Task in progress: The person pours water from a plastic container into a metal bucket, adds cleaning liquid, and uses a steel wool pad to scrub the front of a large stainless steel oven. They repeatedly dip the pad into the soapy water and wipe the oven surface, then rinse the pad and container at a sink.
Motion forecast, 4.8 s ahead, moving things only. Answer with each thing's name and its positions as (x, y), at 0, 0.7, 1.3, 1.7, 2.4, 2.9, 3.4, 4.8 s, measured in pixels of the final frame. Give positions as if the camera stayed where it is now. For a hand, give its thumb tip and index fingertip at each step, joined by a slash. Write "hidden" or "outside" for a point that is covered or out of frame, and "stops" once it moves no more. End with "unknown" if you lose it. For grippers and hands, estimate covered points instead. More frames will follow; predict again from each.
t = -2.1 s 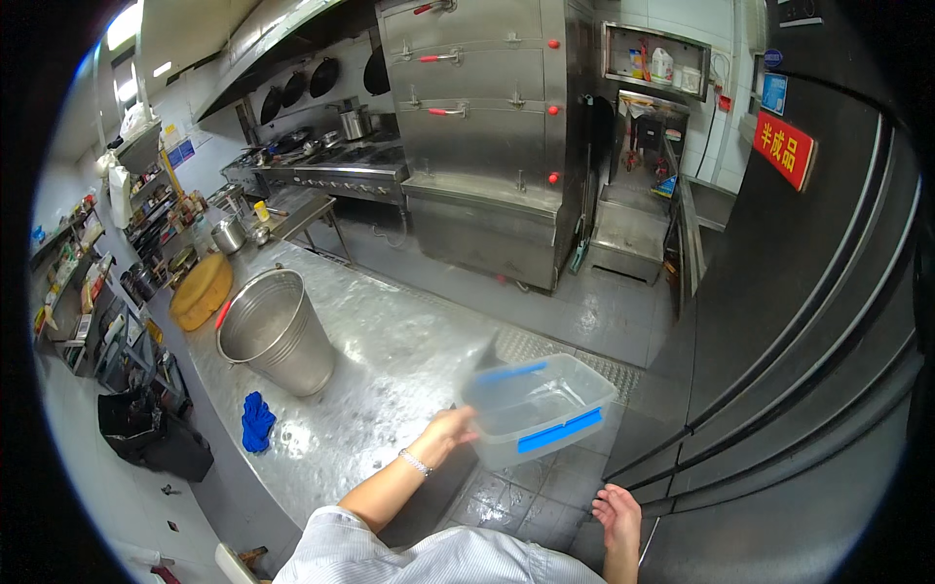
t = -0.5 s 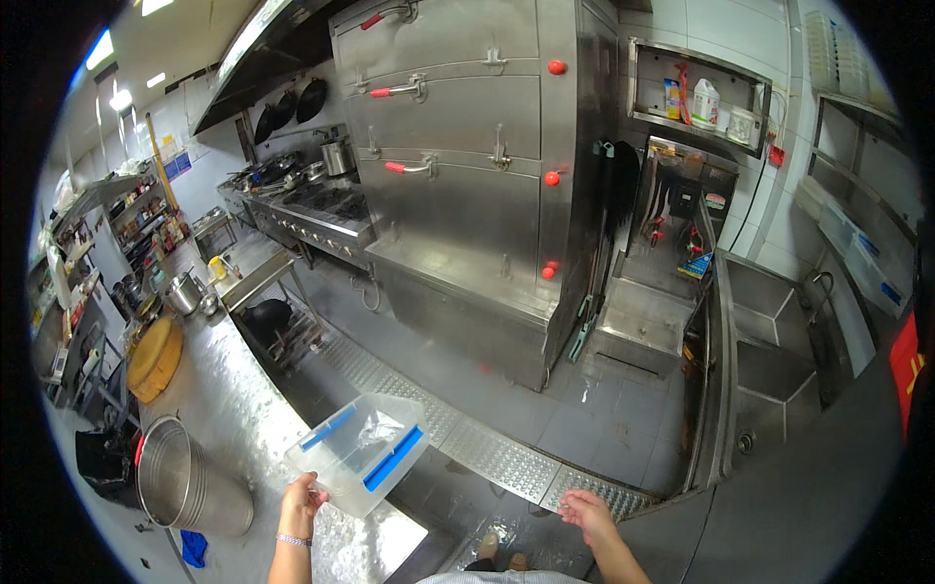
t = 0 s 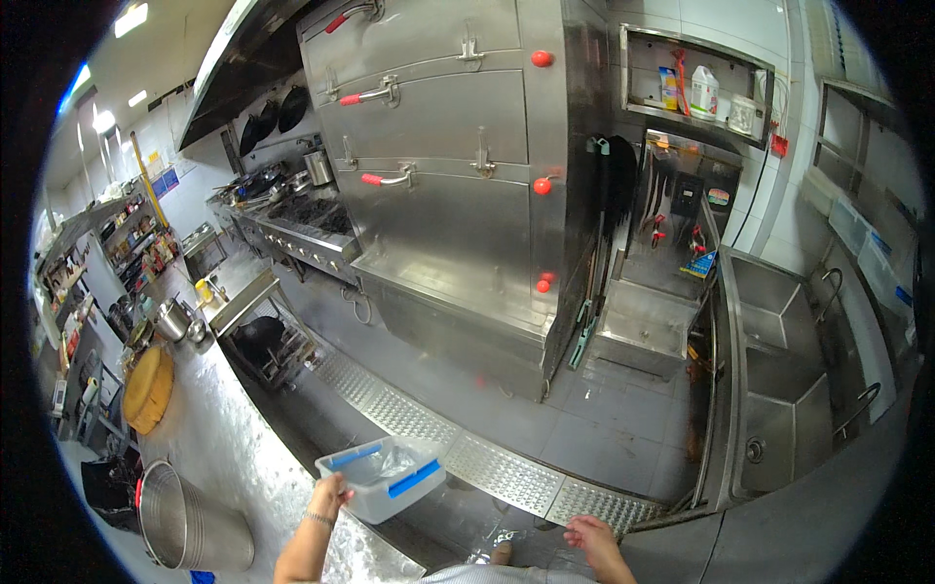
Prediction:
clear plastic container with blue clips: (383, 476) (444, 130) (494, 467) (469, 512) (415, 398) (415, 354) (404, 328) (487, 415)
left hand: (339, 475)/(344, 476) (368, 117)/(367, 132) (427, 475)/(433, 474) (407, 523)/(411, 524) (383, 377)/(378, 381) (389, 338)/(385, 344) (368, 315)/(364, 327) (444, 411)/(445, 421)
right hand: (575, 522)/(572, 521) (616, 541)/(611, 538) outside outside outside (592, 547)/(591, 547) (578, 510)/(576, 509) (629, 436)/(623, 438)

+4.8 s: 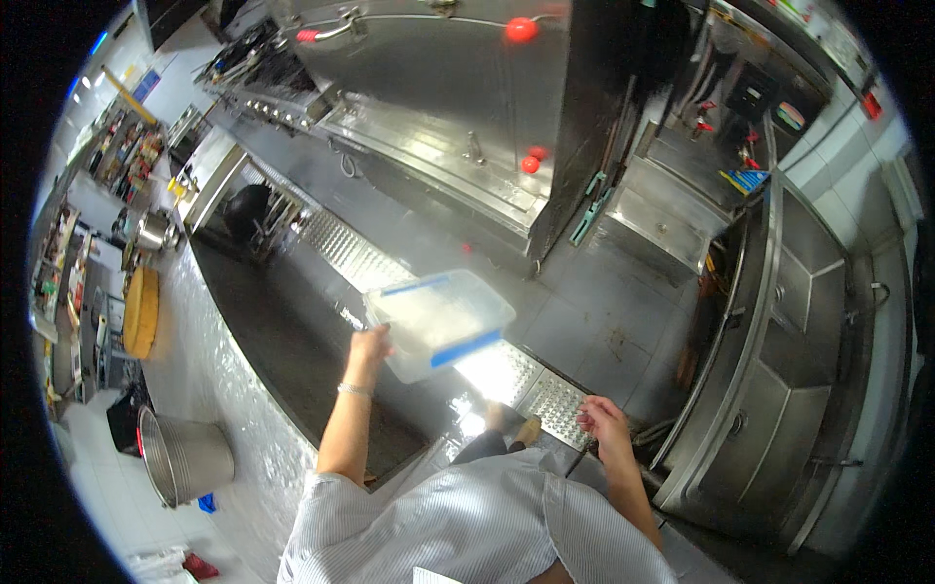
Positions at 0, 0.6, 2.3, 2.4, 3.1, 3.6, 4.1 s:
clear plastic container with blue clips: (441, 323) (284, 433) (277, 480) stops
metal bucket with red handle grip: (183, 458) (183, 458) (191, 411) (196, 408) (188, 408) stops
left hand: (384, 325)/(386, 335) (288, 500)/(292, 496) (195, 460)/(201, 455) (187, 460)/(198, 456) (232, 347)/(215, 339) (503, 274)/(503, 246) (619, 215)/(618, 196)
right hand: (591, 404)/(585, 401) (502, 369)/(498, 368) (310, 421)/(313, 416) (336, 409)/(340, 402) (545, 369)/(548, 363) (765, 307)/(765, 303) (830, 118)/(832, 118)

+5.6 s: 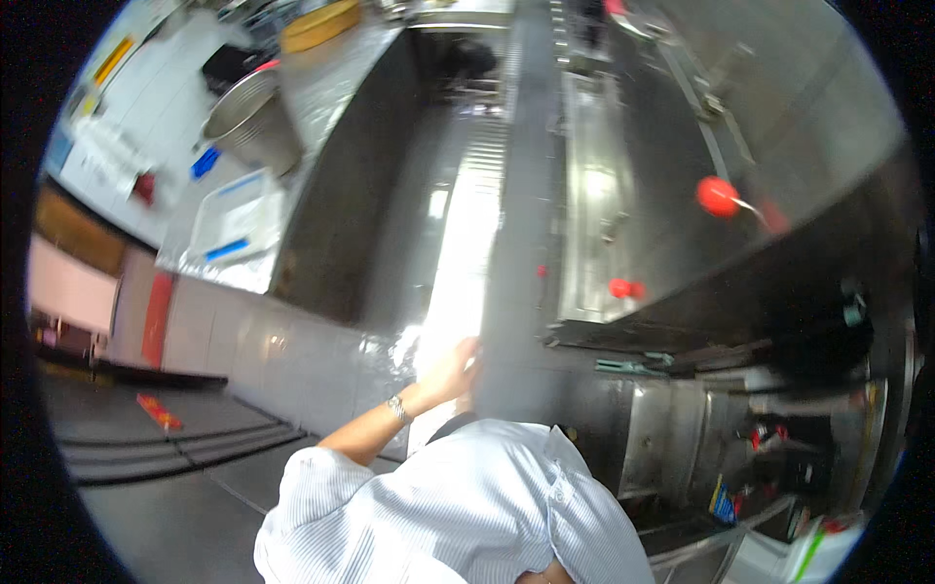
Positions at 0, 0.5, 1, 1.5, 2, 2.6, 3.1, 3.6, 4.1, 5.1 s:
white detergent jug with green pump: hidden (401, 225) (172, 151) (171, 164) (176, 170) (175, 169) (174, 171) (178, 177) (175, 178) (273, 217)
left hand: (482, 363)/(483, 344) (346, 285)/(331, 224) (161, 155)/(145, 140) (162, 170)/(153, 171) (169, 161)/(161, 162) (167, 151)/(161, 148) (161, 154)/(153, 152) (163, 147)/(153, 147) (158, 147)/(148, 147) (266, 227)/(258, 207)

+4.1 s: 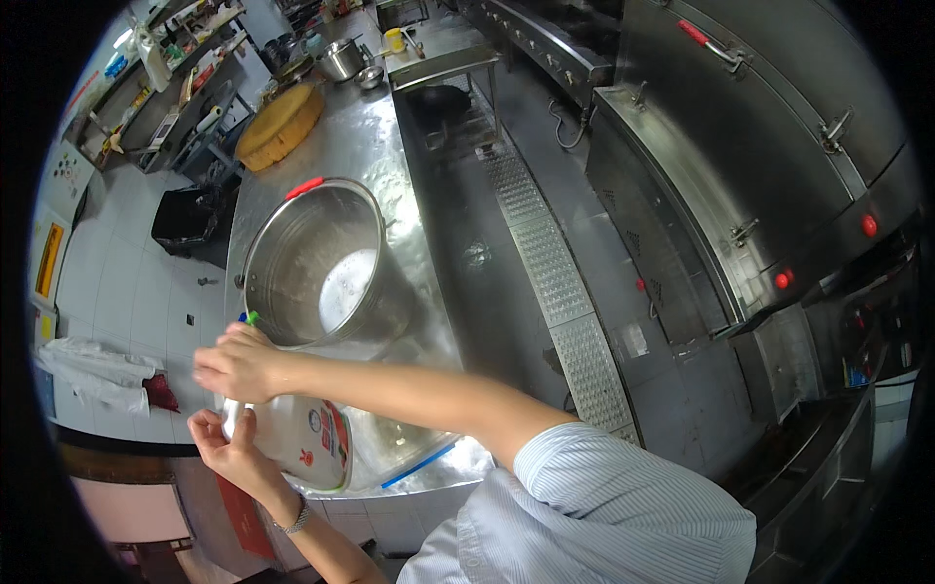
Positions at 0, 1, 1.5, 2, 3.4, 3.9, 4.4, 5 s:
white detergent jug with green pump: (289, 431) (685, 420) (818, 421) hidden hidden hidden hidden hidden
left hand: (242, 414)/(221, 426) (674, 429)/(660, 421) (734, 409)/(742, 391) (745, 337)/(748, 324) unknown
right hand: (205, 382)/(214, 374) (706, 433)/(685, 399) (820, 420)/(823, 407) unknown

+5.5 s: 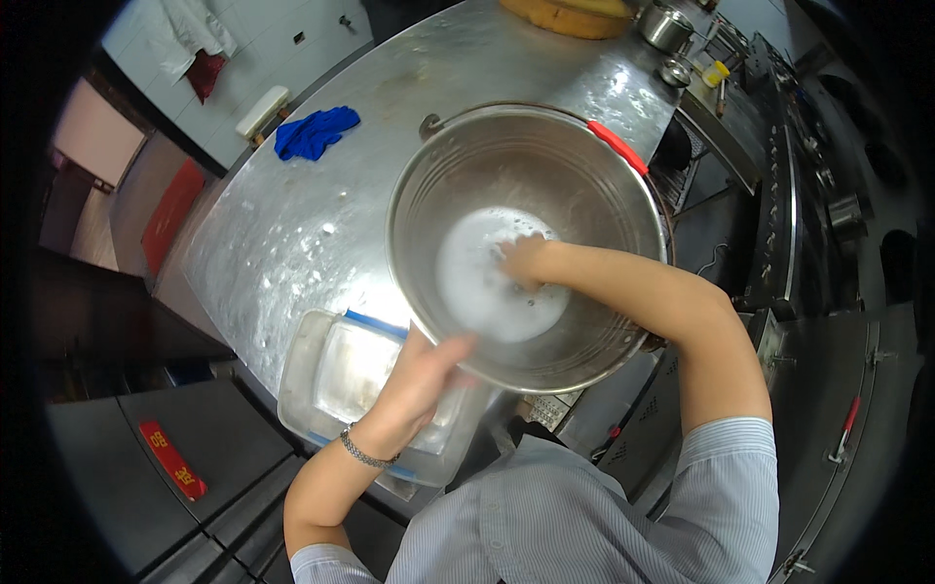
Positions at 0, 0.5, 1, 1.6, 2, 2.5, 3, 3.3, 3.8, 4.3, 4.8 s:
metal bucket with red handle grip: (523, 250) (504, 251) (539, 268) (604, 340) (619, 351) (586, 295) (579, 254) (581, 240) (576, 238) (582, 245) (574, 238)
steel wool pad: hidden (519, 315) (609, 321) (684, 326) (718, 328) (718, 366) (726, 349) (735, 334) (746, 316) (752, 337) (722, 404)
left hand: (467, 335)/(468, 316) (480, 347)/(486, 321) (567, 361)/(575, 331) (661, 367)/(657, 361) (654, 333)/(647, 319) (612, 290)/(608, 284) (597, 267)/(597, 263) (597, 258)/(595, 257) (590, 227)/(589, 217) (592, 232)/(590, 223) (585, 227)/(585, 220)
right hand: (530, 289)/(519, 276) (538, 311)/(533, 301) (611, 320)/(598, 312) (666, 351)/(667, 344) (711, 327)/(716, 323) (710, 371)/(716, 365) (722, 348)/(727, 345) (731, 336)/(735, 336) (740, 315)/(744, 313) (740, 338)/(743, 337) (716, 403)/(717, 402)

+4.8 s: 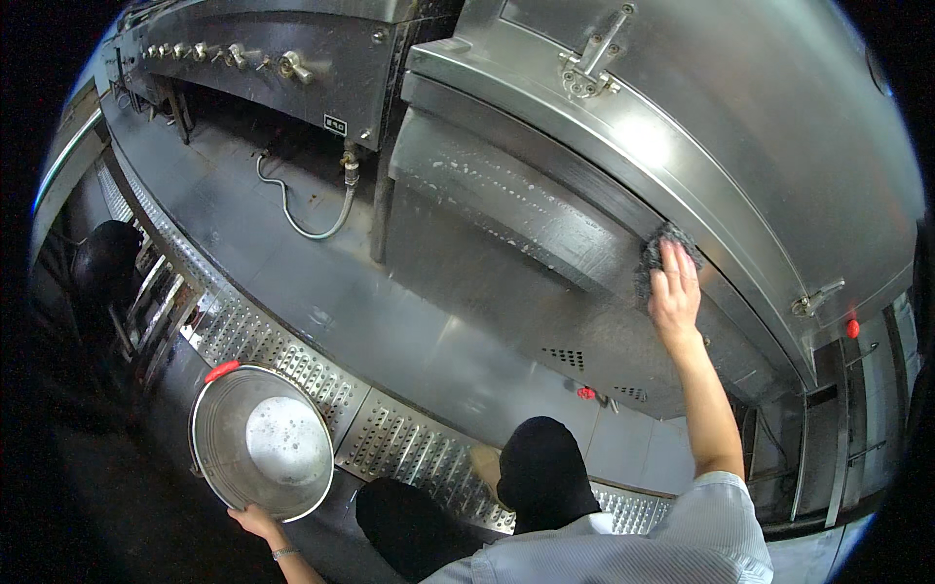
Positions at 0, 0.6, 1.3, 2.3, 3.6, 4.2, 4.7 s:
steel wool pad: (665, 258) (645, 249) (700, 291) (407, 160) (591, 271) (655, 299) (652, 309)
right hand: (657, 275)/(660, 276) (638, 259)/(640, 258) (695, 301)/(696, 300) (411, 187)/(395, 159) (582, 279)/(578, 246) (645, 308)/(658, 275) (652, 322)/(659, 282)

